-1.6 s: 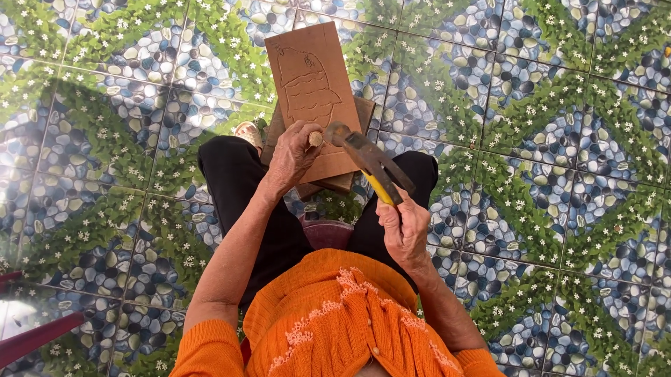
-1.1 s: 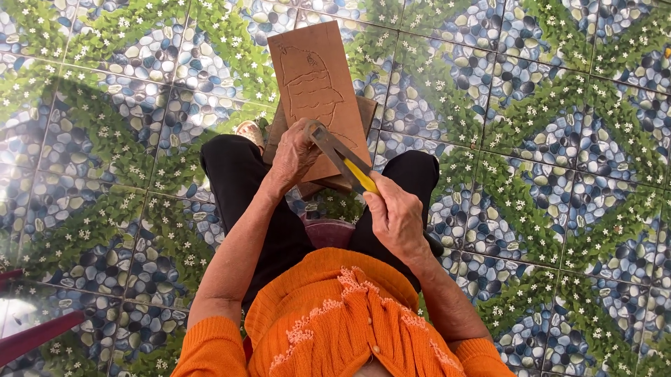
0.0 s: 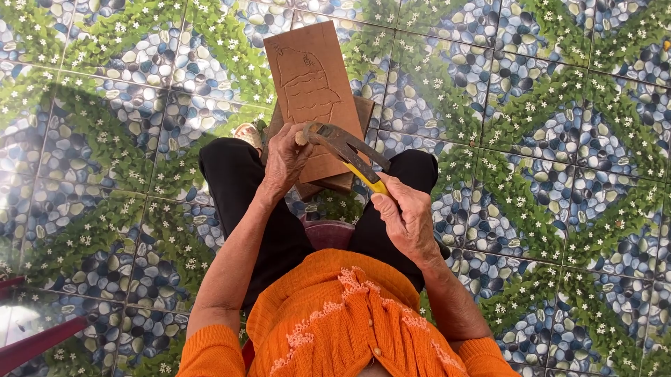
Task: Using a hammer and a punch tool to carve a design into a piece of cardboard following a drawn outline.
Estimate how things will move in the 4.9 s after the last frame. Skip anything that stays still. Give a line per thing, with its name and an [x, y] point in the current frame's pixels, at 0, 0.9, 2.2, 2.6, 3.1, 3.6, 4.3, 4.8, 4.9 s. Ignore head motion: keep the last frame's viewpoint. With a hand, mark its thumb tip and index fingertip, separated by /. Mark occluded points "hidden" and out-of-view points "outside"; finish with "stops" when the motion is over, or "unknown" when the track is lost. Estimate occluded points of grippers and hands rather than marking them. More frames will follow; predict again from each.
claw hammer with yellow and black handle: [371, 181] [360, 174] [366, 180] [370, 180] [358, 175] [356, 177] [359, 182] [352, 179] [349, 177]
left hand: [314, 137]/[316, 134] [319, 139]/[314, 133] [309, 141]/[306, 132] [317, 140]/[313, 134] [317, 138]/[313, 138] [303, 141]/[301, 134] [311, 138]/[307, 136] [309, 139]/[308, 139] [306, 136]/[310, 128]
right hand: [378, 191]/[374, 175] [363, 186]/[361, 168] [373, 187]/[371, 186] [379, 192]/[372, 188] [362, 182]/[357, 171] [364, 182]/[357, 172] [369, 195]/[361, 180] [359, 185]/[351, 171] [355, 184]/[351, 170]

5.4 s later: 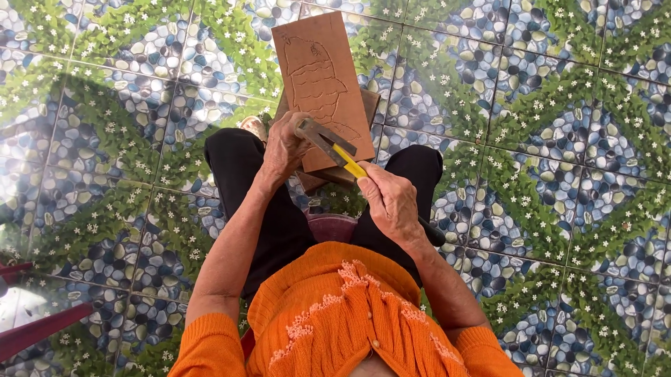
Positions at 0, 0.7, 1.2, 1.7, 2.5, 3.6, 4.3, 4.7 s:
claw hammer with yellow and black handle: [355, 169] [365, 166] [360, 171] [357, 165] [348, 162] [399, 176] [386, 138] [377, 143]
wooden-handled chisel: [300, 130] [300, 128] [307, 122] [300, 126] [294, 125] [269, 131] [292, 164] [293, 164]
left hand: [311, 130]/[311, 117] [311, 126]/[310, 122] [310, 118]/[315, 120] [313, 128]/[311, 122] [310, 125]/[310, 123] [276, 129]/[271, 127] [288, 150]/[289, 152] [295, 150]/[279, 153]
right hand: [362, 176]/[354, 163] [373, 171]/[365, 161] [366, 179]/[360, 164] [366, 171]/[357, 161] [356, 168]/[349, 157] [393, 180]/[387, 184] [376, 142]/[381, 138] [364, 148]/[366, 153]

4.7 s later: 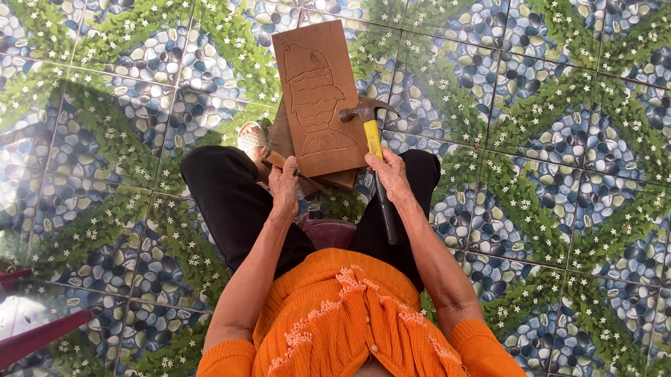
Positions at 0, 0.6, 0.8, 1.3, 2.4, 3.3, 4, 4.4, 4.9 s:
claw hammer with yellow and black handle: [375, 150] [373, 193] [382, 201] [407, 199] [390, 204] [376, 207] [389, 201] [387, 207] [388, 207]
wooden-handled chisel: [291, 171] [281, 192] [279, 187] [302, 171] [320, 170] [315, 166] [267, 171] [266, 172] [305, 186]
brown board with carved fish outline: [322, 98] [324, 129] stops
left hand: [294, 157]/[278, 159] [289, 180]/[289, 188] [288, 182]/[286, 183] [312, 168]/[307, 157] [330, 172]/[326, 160] [326, 168]/[324, 167] [259, 165]/[261, 168] [256, 167]/[262, 170] [316, 191]/[311, 180]
right hand: [363, 154]/[365, 160] [362, 199]/[363, 202] [375, 207]/[372, 212] [401, 202]/[398, 209] [383, 210]/[388, 203] [365, 211]/[369, 202] [386, 207]/[381, 216] [382, 213]/[380, 225] [383, 213]/[384, 230]

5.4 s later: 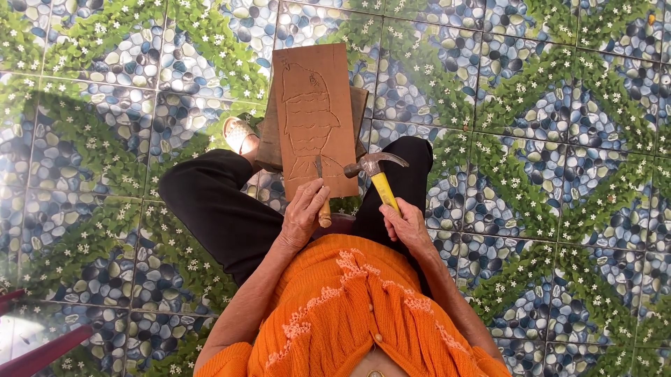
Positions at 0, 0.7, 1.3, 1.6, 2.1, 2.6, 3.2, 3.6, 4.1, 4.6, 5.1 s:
claw hammer with yellow and black handle: [386, 196] [384, 193] [366, 245] [363, 239] [359, 242] [358, 243] [359, 241] [359, 242] [356, 239] stops
left hand: [328, 199]/[329, 188] [319, 198]/[322, 185] [322, 193]/[316, 178] stops
right hand: [382, 202]/[386, 222] [379, 201]/[382, 219] [364, 251]/[365, 237] [361, 246]/[362, 231] [356, 248]/[358, 235] [356, 246]/[360, 236] [359, 245]/[360, 235] [357, 245]/[359, 235] [354, 244]/[357, 234] stops

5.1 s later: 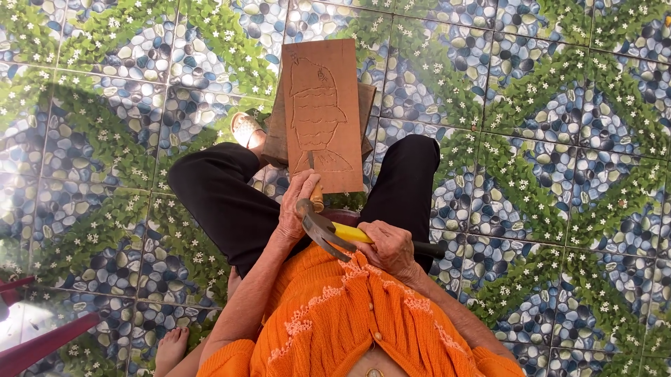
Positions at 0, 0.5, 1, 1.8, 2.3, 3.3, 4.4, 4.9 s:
claw hammer with yellow and black handle: [356, 235] [356, 234] [356, 237] [370, 239] [373, 235] [406, 210] stops
wooden-handled chisel: [316, 183] [310, 183] [311, 183] [330, 182] [332, 181] [306, 176] stops
left hand: [327, 195]/[318, 173] [325, 198]/[313, 171] [327, 203]/[316, 174] [341, 196]/[334, 174] [333, 192]/[336, 174] [314, 172]/[310, 166] [320, 171]/[315, 165] [321, 174]/[314, 165]
right hand: [355, 238]/[358, 229] [356, 238]/[357, 229] [354, 241]/[356, 230] [373, 241]/[371, 233] [379, 238]/[376, 229] [398, 216]/[400, 213] [417, 212]/[400, 216] [411, 215]/[396, 217]

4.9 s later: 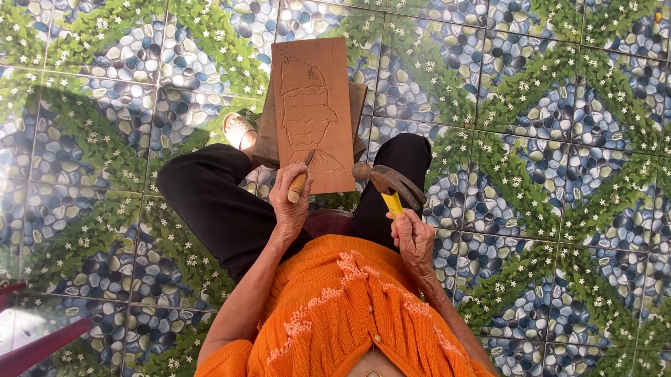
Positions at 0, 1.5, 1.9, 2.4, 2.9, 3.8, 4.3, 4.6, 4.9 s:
claw hammer with yellow and black handle: [395, 207] [369, 244] [368, 244] [364, 241] [363, 243] [358, 238] stops
wooden-handled chisel: [301, 177] [323, 180] [324, 180] [320, 180] [318, 180] [314, 179] stops
left hand: [312, 174]/[304, 166] [335, 186]/[324, 170] [337, 185]/[328, 170] [331, 184]/[324, 171] [330, 184]/[322, 170] [326, 182]/[319, 170] stops
right hand: [404, 214]/[389, 216] [359, 252]/[367, 238] [362, 247]/[365, 238] [361, 242]/[363, 234] [362, 245]/[363, 240] [356, 245]/[360, 234] stops

